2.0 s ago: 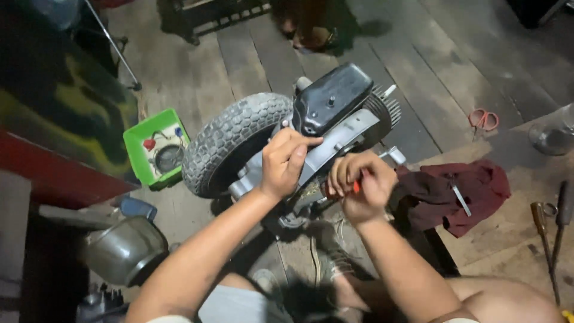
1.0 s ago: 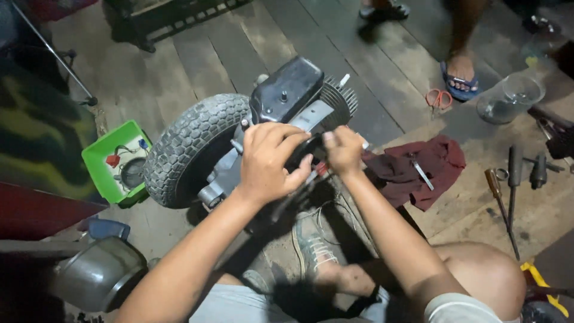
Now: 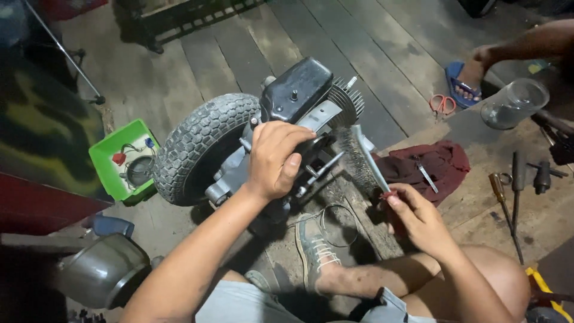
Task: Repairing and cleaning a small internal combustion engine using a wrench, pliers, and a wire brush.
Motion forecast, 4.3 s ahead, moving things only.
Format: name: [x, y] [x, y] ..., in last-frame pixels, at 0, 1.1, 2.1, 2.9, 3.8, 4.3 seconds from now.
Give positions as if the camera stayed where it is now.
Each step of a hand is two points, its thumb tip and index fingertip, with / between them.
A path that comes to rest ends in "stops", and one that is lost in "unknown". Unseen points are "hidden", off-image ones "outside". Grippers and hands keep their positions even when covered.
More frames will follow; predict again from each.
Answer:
wire brush with red handle: [378, 177] [344, 139] [340, 179] [351, 153] [343, 176] [358, 127]
small engine with attached wheel: [260, 146] [261, 149] [260, 148] [264, 161] [265, 158] [266, 155]
right hand: [394, 198]/[385, 188] [330, 139]/[342, 115] [334, 163]/[338, 130] [345, 150]/[348, 122] [338, 175]/[339, 141] [357, 132]/[355, 97]

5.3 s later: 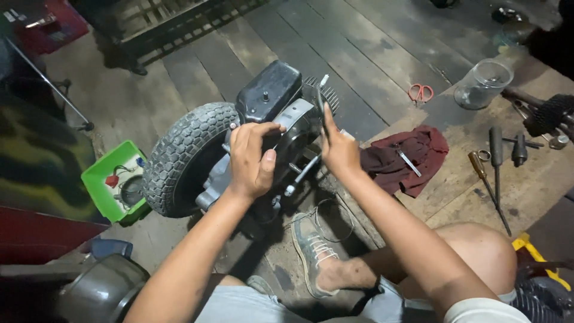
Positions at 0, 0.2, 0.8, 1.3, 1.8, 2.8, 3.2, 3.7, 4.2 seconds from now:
wire brush with red handle: [327, 130] [339, 159] [334, 134] [332, 143] [332, 144] [332, 149] [331, 143] [332, 145] [332, 148]
right hand: [324, 133]/[327, 105] [338, 159]/[335, 132] [333, 143]/[333, 115] [329, 146]/[324, 115] [336, 149]/[321, 121] [335, 155]/[323, 126] [333, 148]/[325, 120] [334, 154]/[326, 124] [334, 155]/[330, 128]

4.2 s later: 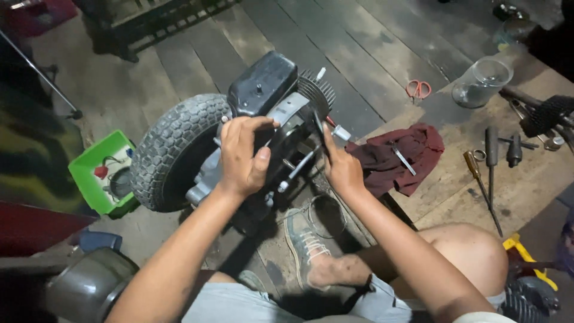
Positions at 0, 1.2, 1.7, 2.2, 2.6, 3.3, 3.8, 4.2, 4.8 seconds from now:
wire brush with red handle: [326, 147] [331, 151] [335, 137] [335, 130] [316, 93] [334, 111] [327, 105] stops
left hand: [267, 151]/[273, 120] [265, 152]/[272, 123] [266, 152]/[272, 123] [264, 153]/[271, 124] [268, 153]/[273, 125] [267, 156]/[272, 126] [268, 156]/[273, 127] [269, 157]/[272, 129] [288, 142]/[279, 130]
right hand: [329, 154]/[326, 126] [329, 153]/[329, 128] [329, 144]/[335, 118] [328, 137]/[332, 110] [312, 95]/[311, 67] [335, 125]/[325, 95] [329, 117]/[319, 86] [327, 118]/[323, 89] [322, 113]/[320, 87]

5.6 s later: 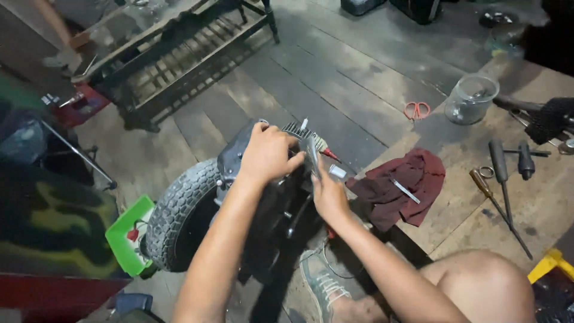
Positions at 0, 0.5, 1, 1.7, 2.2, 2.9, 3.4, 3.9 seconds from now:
wire brush with red handle: [319, 178] [311, 177] [309, 171] [314, 174] [317, 174] [307, 162] [313, 155] [334, 176]
small engine with attached wheel: [239, 196] [232, 193] [227, 189] stops
left hand: [302, 155]/[290, 153] [296, 147]/[290, 139] [289, 142]/[292, 129] [285, 138]/[287, 128] [286, 138]/[286, 127] [285, 135]/[288, 124] [282, 134]/[287, 119] [280, 132]/[286, 110]
right hand: [315, 180]/[316, 161] [308, 177]/[306, 153] [302, 168]/[300, 145] [309, 182]/[311, 157] [312, 180]/[314, 155] [302, 158]/[302, 135] [303, 152]/[299, 133] [330, 180]/[326, 157]

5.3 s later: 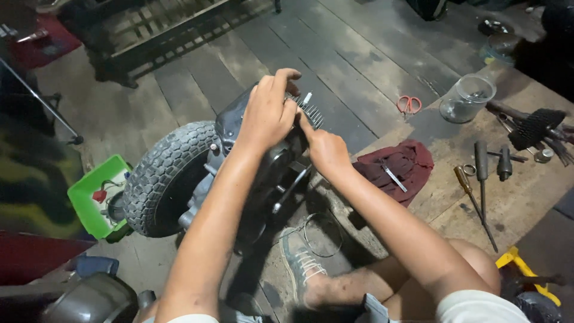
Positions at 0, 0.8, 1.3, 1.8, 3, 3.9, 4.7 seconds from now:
wire brush with red handle: [316, 142] [330, 137] [322, 138] [321, 136] [319, 135] [314, 172] [311, 177]
left hand: [288, 103]/[297, 78] [292, 106]/[299, 84] [292, 108]/[297, 82] [293, 105]/[299, 80] [290, 103]/[298, 73] [287, 94]/[294, 64] [291, 93]/[295, 66]
right hand: [312, 141]/[299, 111] [324, 141]/[320, 118] [318, 140]/[316, 116] [317, 140]/[319, 114] [315, 137]/[318, 112] [310, 167]/[317, 154] [308, 174]/[318, 163]

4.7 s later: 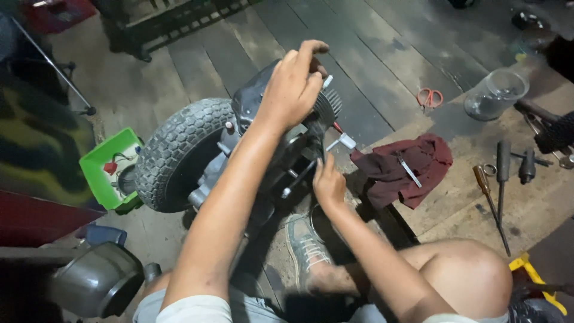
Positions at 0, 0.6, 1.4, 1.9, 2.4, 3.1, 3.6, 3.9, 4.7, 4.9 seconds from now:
wire brush with red handle: [324, 167] [327, 176] [324, 174] [327, 170] [328, 165] [328, 167] [369, 117] [340, 104] [339, 122] [334, 123]
right hand: [320, 163]/[332, 153] [324, 174]/[330, 168] [320, 174]/[328, 165] [325, 170]/[332, 162] [324, 162]/[332, 153] [326, 171]/[334, 164] [366, 126]/[348, 106] [330, 132]/[329, 109] [326, 133]/[327, 126] [321, 136]/[323, 131]

